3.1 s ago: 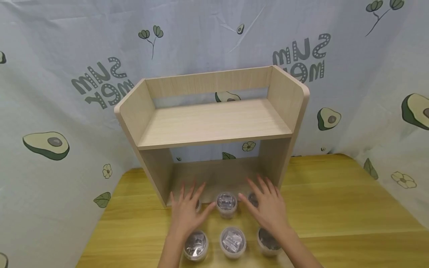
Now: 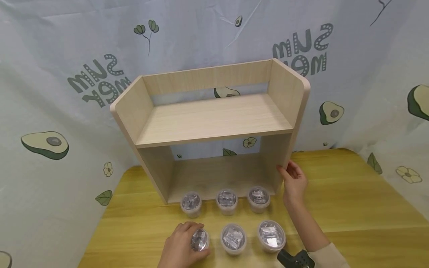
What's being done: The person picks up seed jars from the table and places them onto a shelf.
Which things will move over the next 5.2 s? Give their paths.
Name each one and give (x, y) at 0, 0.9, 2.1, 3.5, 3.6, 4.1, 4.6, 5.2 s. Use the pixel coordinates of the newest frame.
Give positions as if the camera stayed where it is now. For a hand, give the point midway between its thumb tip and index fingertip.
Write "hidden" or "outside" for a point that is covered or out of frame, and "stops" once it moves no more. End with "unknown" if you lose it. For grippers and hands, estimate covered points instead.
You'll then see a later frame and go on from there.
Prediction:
clear seed jar with yellow label: (197, 242) (197, 242) (191, 196) (170, 153) (169, 150) (165, 139) (163, 126) (165, 117)
left hand: (215, 241) (214, 241) (205, 195) (186, 148) (185, 146) (181, 134) (179, 118) (181, 108)

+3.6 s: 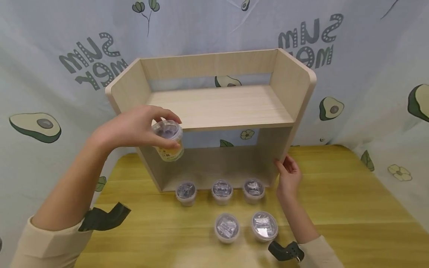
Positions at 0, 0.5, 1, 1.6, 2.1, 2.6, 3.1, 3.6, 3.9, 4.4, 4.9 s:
clear seed jar with yellow label: (169, 140) (165, 128) (163, 114) (165, 105) stops
left hand: (186, 136) (182, 123) (180, 107) (182, 96) (182, 98) (181, 95) (177, 91) (174, 133) (184, 161) (204, 191) (223, 212)

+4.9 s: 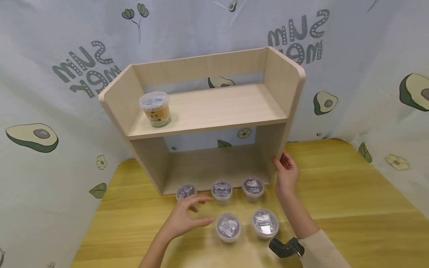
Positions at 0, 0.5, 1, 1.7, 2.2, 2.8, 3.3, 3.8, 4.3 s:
clear seed jar with yellow label: (228, 227) (228, 227) (228, 228) (227, 228) (228, 227) (225, 225) (219, 204) (218, 199) (217, 183)
left hand: (220, 211) (238, 222) (243, 228) (241, 228) (240, 228) (239, 225) (233, 206) (231, 200) (230, 182)

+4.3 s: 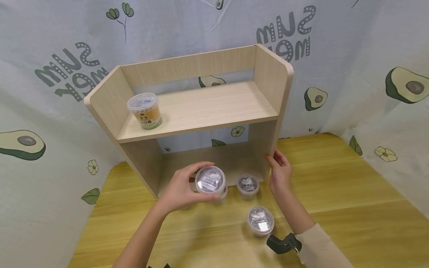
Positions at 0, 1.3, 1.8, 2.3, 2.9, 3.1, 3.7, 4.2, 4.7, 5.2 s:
clear seed jar with yellow label: (211, 183) (215, 146) (214, 139) (213, 127) (205, 110) (202, 108) (203, 103) stops
left hand: (224, 181) (228, 142) (227, 134) (226, 120) (217, 102) (215, 99) (217, 92) (215, 91) stops

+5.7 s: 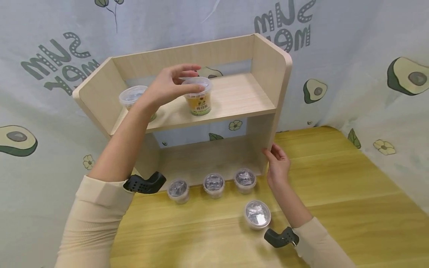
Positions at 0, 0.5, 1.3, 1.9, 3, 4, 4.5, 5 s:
left hand: (210, 76) (204, 70) (191, 72) (192, 97) (233, 193) (264, 212) (269, 215) (268, 216)

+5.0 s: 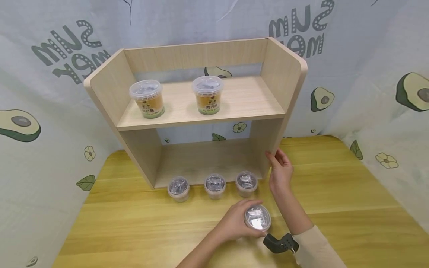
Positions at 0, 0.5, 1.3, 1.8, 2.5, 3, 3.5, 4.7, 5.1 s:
clear seed jar with yellow label: (257, 220) (256, 219) (256, 219) (255, 214) (252, 204) (252, 191) (258, 162) (260, 92) (260, 92)
left hand: (272, 219) (272, 220) (272, 220) (270, 216) (268, 205) (270, 191) (276, 162) (279, 82) (279, 78)

